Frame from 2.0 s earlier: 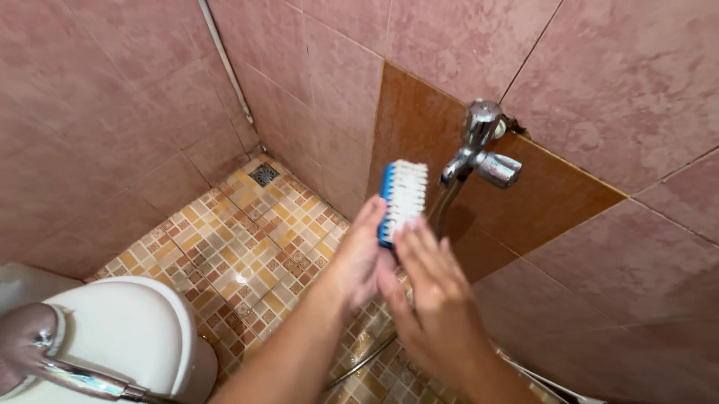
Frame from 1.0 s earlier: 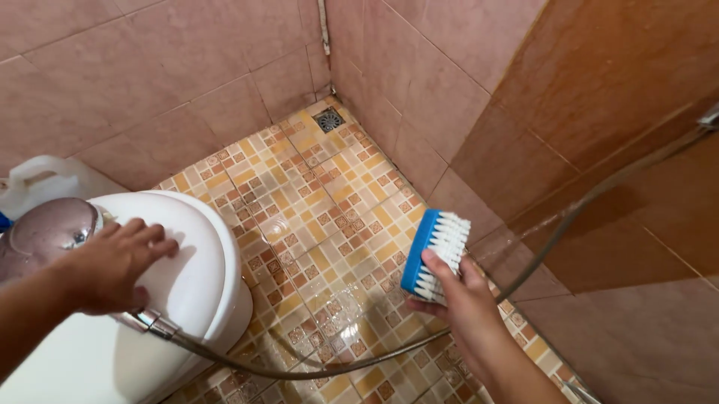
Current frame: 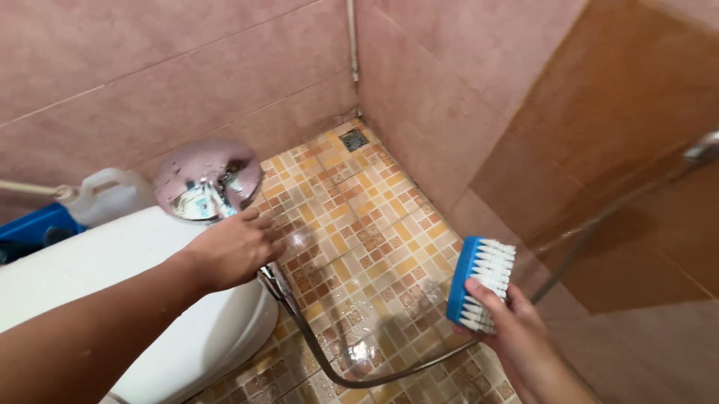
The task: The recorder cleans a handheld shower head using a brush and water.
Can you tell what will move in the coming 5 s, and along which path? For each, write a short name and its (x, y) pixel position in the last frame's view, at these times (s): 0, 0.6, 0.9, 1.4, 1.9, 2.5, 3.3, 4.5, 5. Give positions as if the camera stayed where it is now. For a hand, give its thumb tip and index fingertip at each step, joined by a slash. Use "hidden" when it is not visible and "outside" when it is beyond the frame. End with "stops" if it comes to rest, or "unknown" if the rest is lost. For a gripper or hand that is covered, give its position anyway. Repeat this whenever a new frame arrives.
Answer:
blue and white scrub brush: (481, 284) (601, 361) outside outside outside (570, 289) (612, 270) (591, 255) (683, 287)
chrome handheld shower head with hose: (222, 204) hidden hidden outside outside outside (707, 277) outside outside
left hand: (260, 253)/(275, 242) (535, 308)/(542, 287) (571, 333)/(571, 271) (603, 352)/(664, 325) (625, 345)/(615, 356) (530, 283)/(531, 309) (533, 327)/(525, 320) (538, 348)/(512, 327) (551, 348)/(516, 328)
right hand: (474, 279)/(473, 277) (577, 369)/(543, 313) outside/(624, 346) outside outside (569, 287)/(616, 235) (599, 271)/(642, 239) (573, 275)/(605, 226) (654, 281)/(689, 267)

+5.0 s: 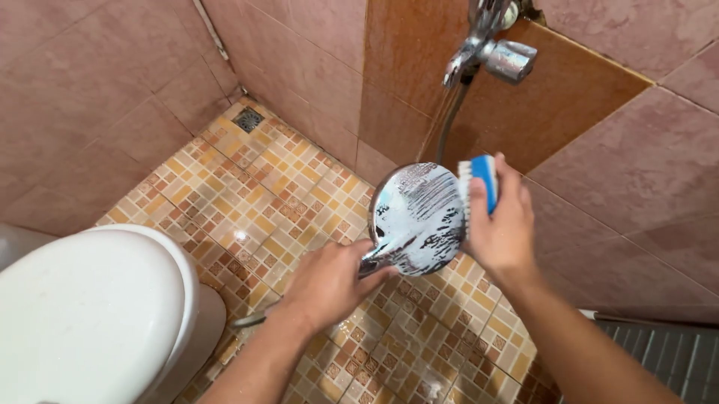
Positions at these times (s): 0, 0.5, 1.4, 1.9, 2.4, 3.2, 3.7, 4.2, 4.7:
blue and white scrub brush: (479, 191) (391, 230) (416, 194) (489, 165) (515, 198) (516, 214) (554, 192) (580, 208) (589, 201)
chrome handheld shower head with hose: (404, 231) (405, 206) (394, 231) (433, 209) (478, 161) (482, 177) (489, 233) (512, 263) (515, 257)
left hand: (393, 272)/(372, 265) (377, 274)/(369, 267) (369, 245)/(366, 245) (418, 232)/(390, 226) (475, 221)/(437, 202) (477, 213)/(484, 239) (479, 292)/(451, 256) (483, 301)/(458, 286) (493, 292)/(456, 278)
right hand: (459, 193)/(482, 174) (393, 240)/(410, 201) (405, 219)/(409, 182) (469, 188)/(478, 144) (518, 204)/(541, 165) (528, 219)/(565, 160) (539, 215)/(558, 169) (538, 226)/(564, 204) (558, 226)/(583, 187)

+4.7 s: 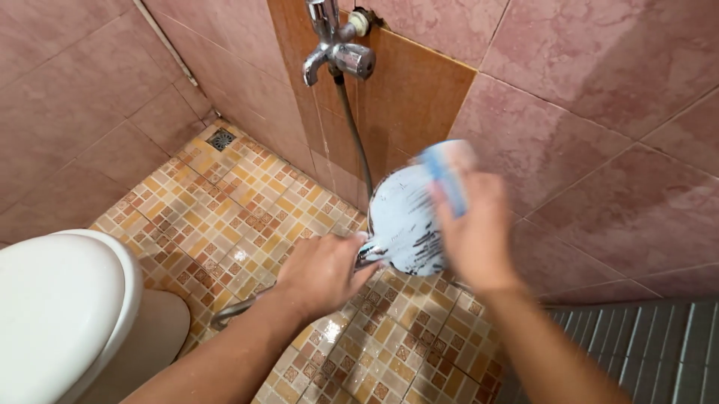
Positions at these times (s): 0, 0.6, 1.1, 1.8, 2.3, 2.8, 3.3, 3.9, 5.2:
blue and white scrub brush: (447, 175) (461, 214) (396, 174) (372, 181) (367, 176) (399, 160) (406, 173) (365, 215) (377, 246)
chrome handheld shower head with hose: (400, 230) (372, 206) (357, 205) (358, 204) (353, 183) (345, 164) (350, 180) (376, 188) (321, 201)
left hand: (377, 261)/(353, 252) (332, 234)/(324, 199) (363, 231)/(346, 239) (377, 261)/(356, 258) (368, 247)/(352, 245) (368, 227)/(340, 229) (304, 166)/(341, 232) (331, 188)/(352, 249) (346, 223)/(358, 220)
right hand: (424, 198)/(443, 164) (460, 205)/(477, 173) (398, 176)/(427, 131) (378, 184)/(398, 132) (371, 179)/(392, 152) (387, 183)/(409, 138) (383, 198)/(403, 156) (372, 228)/(365, 178) (365, 268)/(367, 216)

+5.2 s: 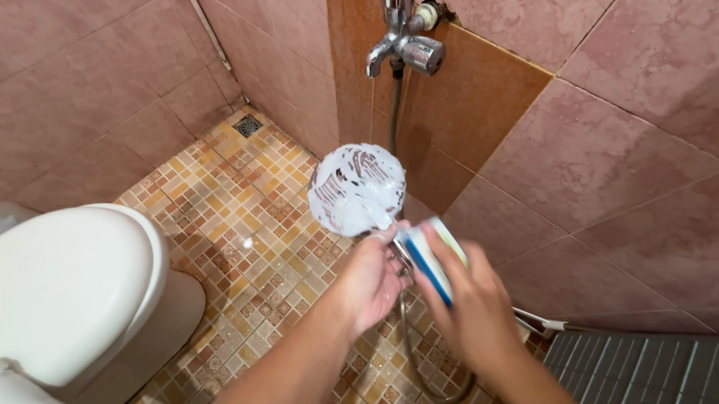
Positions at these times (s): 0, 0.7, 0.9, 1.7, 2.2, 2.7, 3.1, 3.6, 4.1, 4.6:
blue and white scrub brush: (433, 258) (406, 285) (378, 226) (360, 219) (339, 231) (368, 309) (360, 300) (326, 260) (339, 154) (373, 168)
chrome handheld shower head with hose: (366, 204) (316, 195) (319, 172) (295, 146) (252, 137) (195, 124) (176, 131) (254, 161) (297, 161) (360, 239)
left hand: (392, 230)/(403, 227) (293, 199)/(366, 213) (304, 184)/(372, 189) (316, 195)/(355, 197) (307, 191)/(332, 174) (246, 149)/(266, 161) (221, 151)/(246, 165) (226, 185)/(324, 205) (249, 188)/(336, 195) (328, 294)/(326, 282)
right hand: (417, 279)/(425, 226) (397, 309)/(386, 256) (374, 262)/(368, 210) (343, 250)/(360, 182) (324, 265)/(345, 186) (355, 333)/(361, 267) (339, 321)/(355, 255) (310, 284)/(330, 217) (307, 196)/(323, 121) (347, 217)/(350, 163)

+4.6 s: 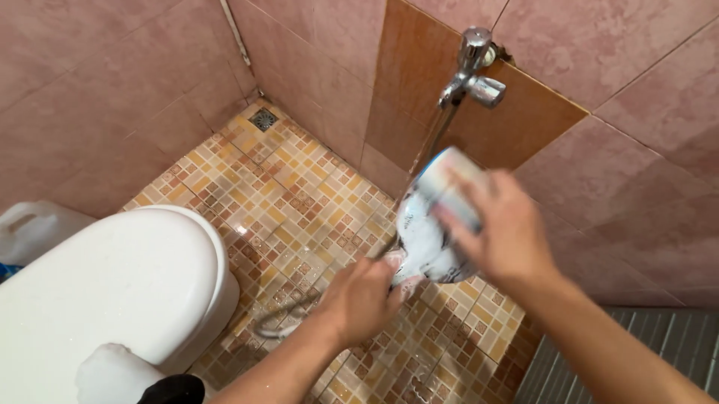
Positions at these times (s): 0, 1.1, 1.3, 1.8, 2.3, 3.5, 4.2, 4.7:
blue and white scrub brush: (452, 191) (425, 214) (434, 216) (485, 197) (441, 187) (408, 250) (441, 191) (395, 226)
chrome handheld shower head with hose: (422, 242) (402, 250) (395, 233) (402, 225) (420, 265) (396, 211) (400, 239) (409, 242)
left hand: (400, 288)/(393, 278) (376, 284)/(372, 258) (367, 264)/(355, 250) (370, 266)/(358, 254) (374, 285)/(370, 252) (369, 264)/(361, 257) (370, 273)/(357, 265) (375, 280)/(366, 260)
right hand: (428, 229)/(432, 186) (412, 233)/(420, 198) (432, 236)/(436, 197) (453, 225)/(484, 195) (442, 192)/(449, 158) (419, 256)/(440, 215) (430, 220)/(438, 189) (401, 237)/(406, 199)

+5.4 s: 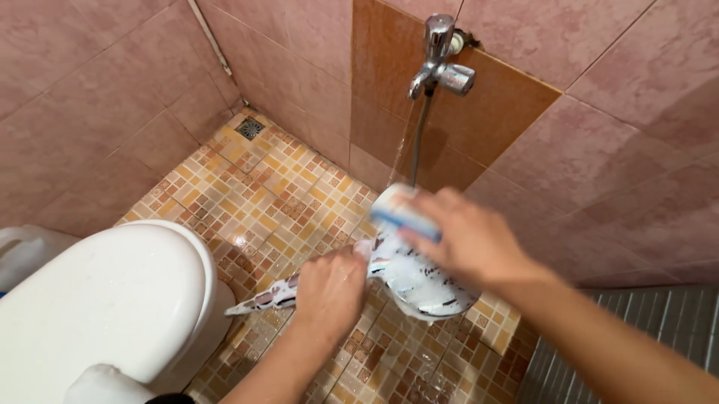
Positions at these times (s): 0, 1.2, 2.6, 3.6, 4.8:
blue and white scrub brush: (404, 214) (428, 222) (482, 280) (507, 312) (488, 262)
chrome handheld shower head with hose: (408, 273) (402, 241) (399, 200) (409, 211) (447, 227)
left hand: (361, 257)/(353, 271) (380, 278)/(373, 262) (372, 218)/(432, 213) (390, 226)/(442, 224) (423, 246)/(447, 278)
right hand: (402, 234)/(403, 199) (416, 252)/(424, 210) (475, 315)/(487, 266) (493, 335)/(505, 289) (474, 290)/(481, 247)

